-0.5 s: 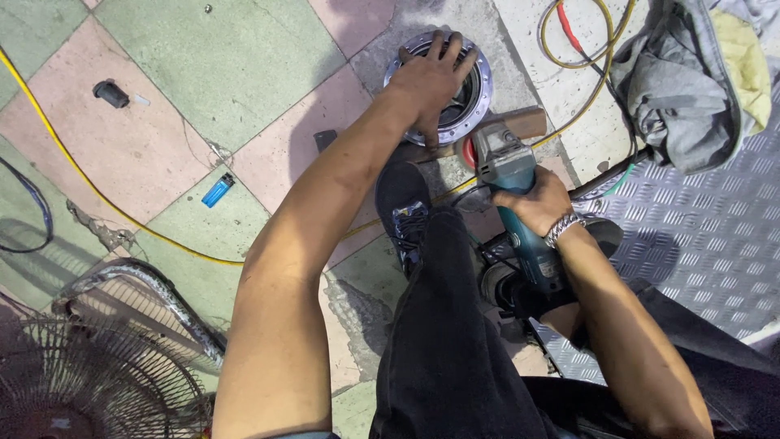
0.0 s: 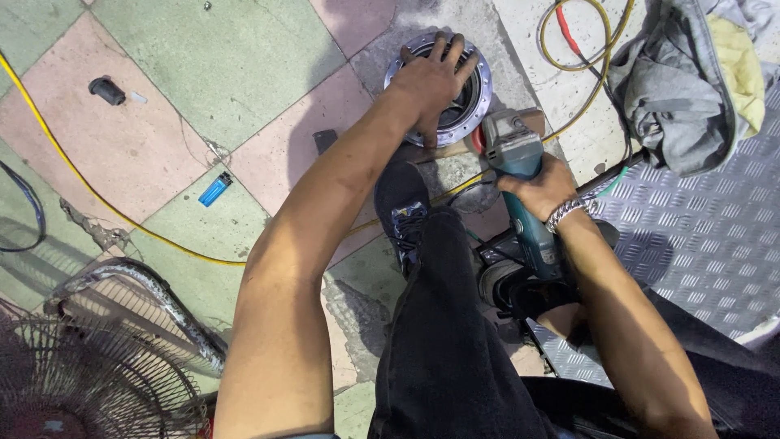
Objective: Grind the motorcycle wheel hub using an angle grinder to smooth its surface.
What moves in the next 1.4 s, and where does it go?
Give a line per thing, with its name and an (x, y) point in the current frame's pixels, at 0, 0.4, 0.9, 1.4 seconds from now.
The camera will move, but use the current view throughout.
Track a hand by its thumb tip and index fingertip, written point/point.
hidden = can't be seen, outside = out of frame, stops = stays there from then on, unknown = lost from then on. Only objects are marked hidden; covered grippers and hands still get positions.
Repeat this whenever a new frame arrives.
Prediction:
teal angle grinder: (523, 188) (541, 189) (516, 210) (517, 188)
left hand: (433, 153)/(478, 52) (413, 151)/(478, 57) (435, 155)/(470, 52) (431, 155)/(469, 53)
right hand: (497, 182)/(524, 162) (513, 184)/(533, 161) (489, 204)/(512, 176) (490, 182)/(518, 155)

